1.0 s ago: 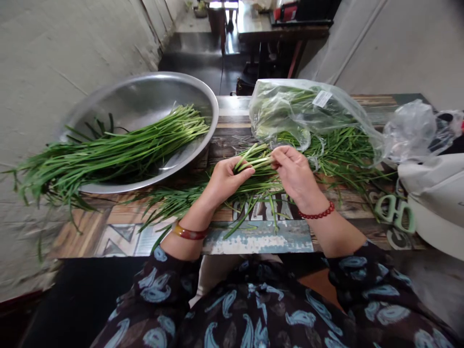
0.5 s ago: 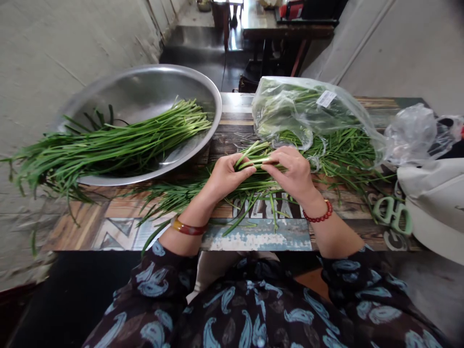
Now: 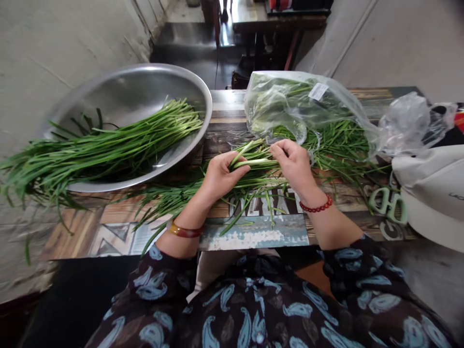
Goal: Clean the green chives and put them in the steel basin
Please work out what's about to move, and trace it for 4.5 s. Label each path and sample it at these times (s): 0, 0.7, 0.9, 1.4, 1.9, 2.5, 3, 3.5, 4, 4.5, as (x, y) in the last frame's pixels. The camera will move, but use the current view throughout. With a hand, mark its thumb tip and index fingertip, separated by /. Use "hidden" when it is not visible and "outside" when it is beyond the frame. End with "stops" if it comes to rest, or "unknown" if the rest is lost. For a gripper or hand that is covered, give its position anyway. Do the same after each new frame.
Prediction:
bunch of green chives: (236, 163) (236, 161) (238, 163) (235, 160) (224, 153) (237, 163) (238, 162) (234, 162) stops
left hand: (249, 167)/(246, 169) (249, 165)/(244, 168) (250, 165)/(244, 171) (249, 163)/(245, 173) (235, 153)/(232, 158) (248, 162)/(243, 173) (251, 165)/(242, 177) (249, 165)/(238, 174) (249, 165)/(236, 173) (248, 162)/(242, 170)
right hand: (271, 146)/(271, 155) (264, 150)/(269, 159) (268, 144)/(270, 155) (262, 155)/(264, 159) (281, 141)/(285, 160) (266, 175)/(267, 179) (264, 151)/(263, 159) (259, 162)/(261, 161) (273, 142)/(273, 148) (263, 160)/(263, 152)

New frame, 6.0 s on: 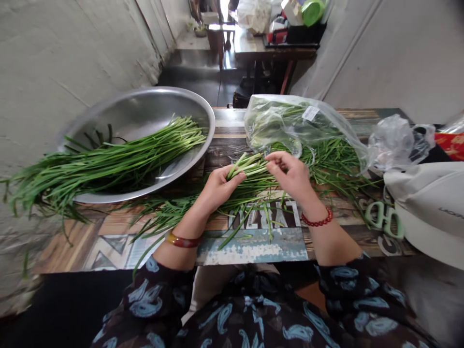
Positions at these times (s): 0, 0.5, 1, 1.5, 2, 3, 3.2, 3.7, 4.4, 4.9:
bunch of green chives: (233, 172) (246, 178) (219, 163) (233, 171) (237, 175) (240, 178) (241, 178) (236, 177) (200, 182) (122, 150)
left hand: (247, 175)/(242, 183) (251, 183)/(247, 190) (231, 162)/(231, 170) (236, 173)/(233, 181) (247, 178)/(241, 188) (252, 184)/(248, 187) (251, 183)/(243, 192) (244, 180)/(244, 186) (230, 161)/(231, 161) (289, 132)/(272, 136)
right hand: (268, 164)/(267, 163) (260, 167)/(259, 173) (259, 189)/(259, 195) (259, 192)/(255, 186) (258, 180)/(257, 182) (253, 178)/(254, 183) (262, 167)/(262, 174) (273, 158)/(269, 166) (274, 186)/(273, 184) (274, 185)/(273, 183)

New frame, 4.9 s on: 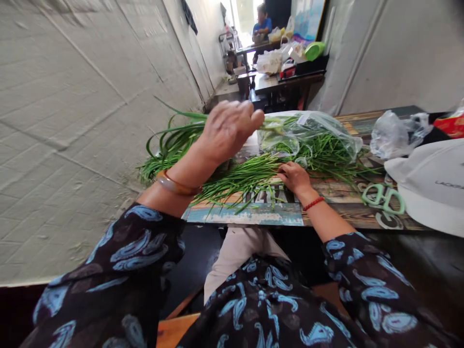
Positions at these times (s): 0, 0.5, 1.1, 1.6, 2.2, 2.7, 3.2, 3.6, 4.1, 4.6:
bunch of green chives: (197, 130) (218, 175) (256, 159) (254, 160) (256, 162) (243, 152) (255, 161) (252, 159) (248, 156) (256, 163)
left hand: (252, 121)/(251, 126) (248, 163)/(247, 164) (262, 163)/(260, 168) (263, 161)/(263, 165) (262, 165)/(259, 170) (249, 153)/(249, 157) (261, 163)/(259, 170) (259, 159)/(254, 167) (256, 156)/(255, 163) (265, 165)/(262, 171)
right hand: (279, 174)/(278, 173) (280, 166)/(276, 167) (270, 156)/(267, 159) (264, 160)/(265, 160) (271, 154)/(271, 159) (277, 165)/(278, 168) (269, 159)/(270, 165) (281, 147)/(281, 157) (272, 167)/(272, 169) (270, 162)/(271, 163)

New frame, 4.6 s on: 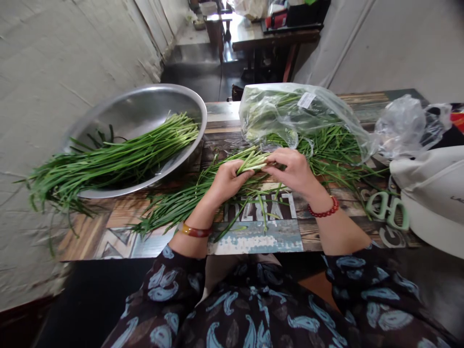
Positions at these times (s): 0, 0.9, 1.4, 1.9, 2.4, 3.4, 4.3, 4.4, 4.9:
bunch of green chives: (242, 168) (244, 167) (243, 167) (240, 164) (241, 166) (242, 166) (247, 168) (252, 169) (254, 173)
left hand: (255, 172)/(250, 179) (260, 172)/(260, 175) (259, 170)/(254, 177) (256, 165)/(254, 174) (257, 167)/(254, 176) (258, 168)/(256, 176) (262, 172)/(254, 181) (264, 176)/(258, 183) (267, 177)/(258, 186)
right hand: (262, 169)/(263, 169) (266, 163)/(265, 154) (266, 163)/(265, 147) (279, 149)/(277, 140) (266, 159)/(267, 166) (267, 161)/(268, 166) (268, 154)/(271, 167) (268, 154)/(268, 165) (284, 144)/(276, 160)

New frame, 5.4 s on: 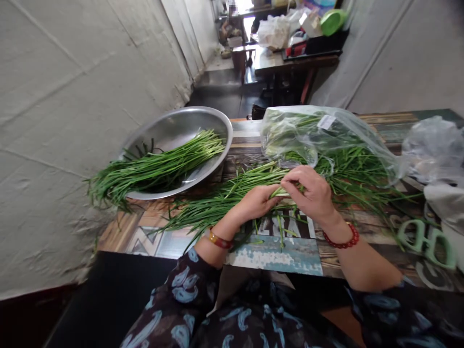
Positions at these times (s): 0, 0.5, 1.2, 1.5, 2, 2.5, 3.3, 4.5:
bunch of green chives: (277, 192) (261, 178) (303, 168) (294, 170) (292, 147) (271, 139) (322, 188) hidden
left hand: (284, 199)/(286, 199) (274, 185)/(271, 187) (307, 148)/(305, 149) (301, 136)/(303, 139) (296, 75)/(284, 79) (299, 81)/(298, 91) (331, 136)/(333, 138) unknown
right hand: (284, 183)/(284, 188) (282, 178)/(276, 173) (312, 169)/(287, 168) (304, 172)/(303, 154) (325, 154)/(311, 155) (334, 149)/(320, 155) (308, 185)/(288, 163) (262, 209)/(262, 214)

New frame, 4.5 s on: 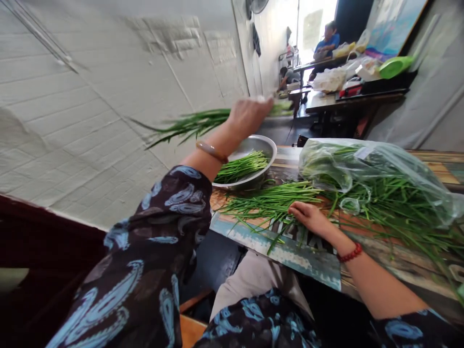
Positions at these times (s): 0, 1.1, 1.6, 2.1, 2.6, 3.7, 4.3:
single green chive stalk: hidden hidden (299, 191) (283, 188) (296, 195) (301, 194) (301, 192)
right hand: (290, 210)/(290, 216) (299, 199)/(300, 204) (323, 186)/(320, 189) (315, 199)/(313, 201) (306, 193)/(306, 197) (308, 188)/(310, 191) (312, 187)/(314, 192)

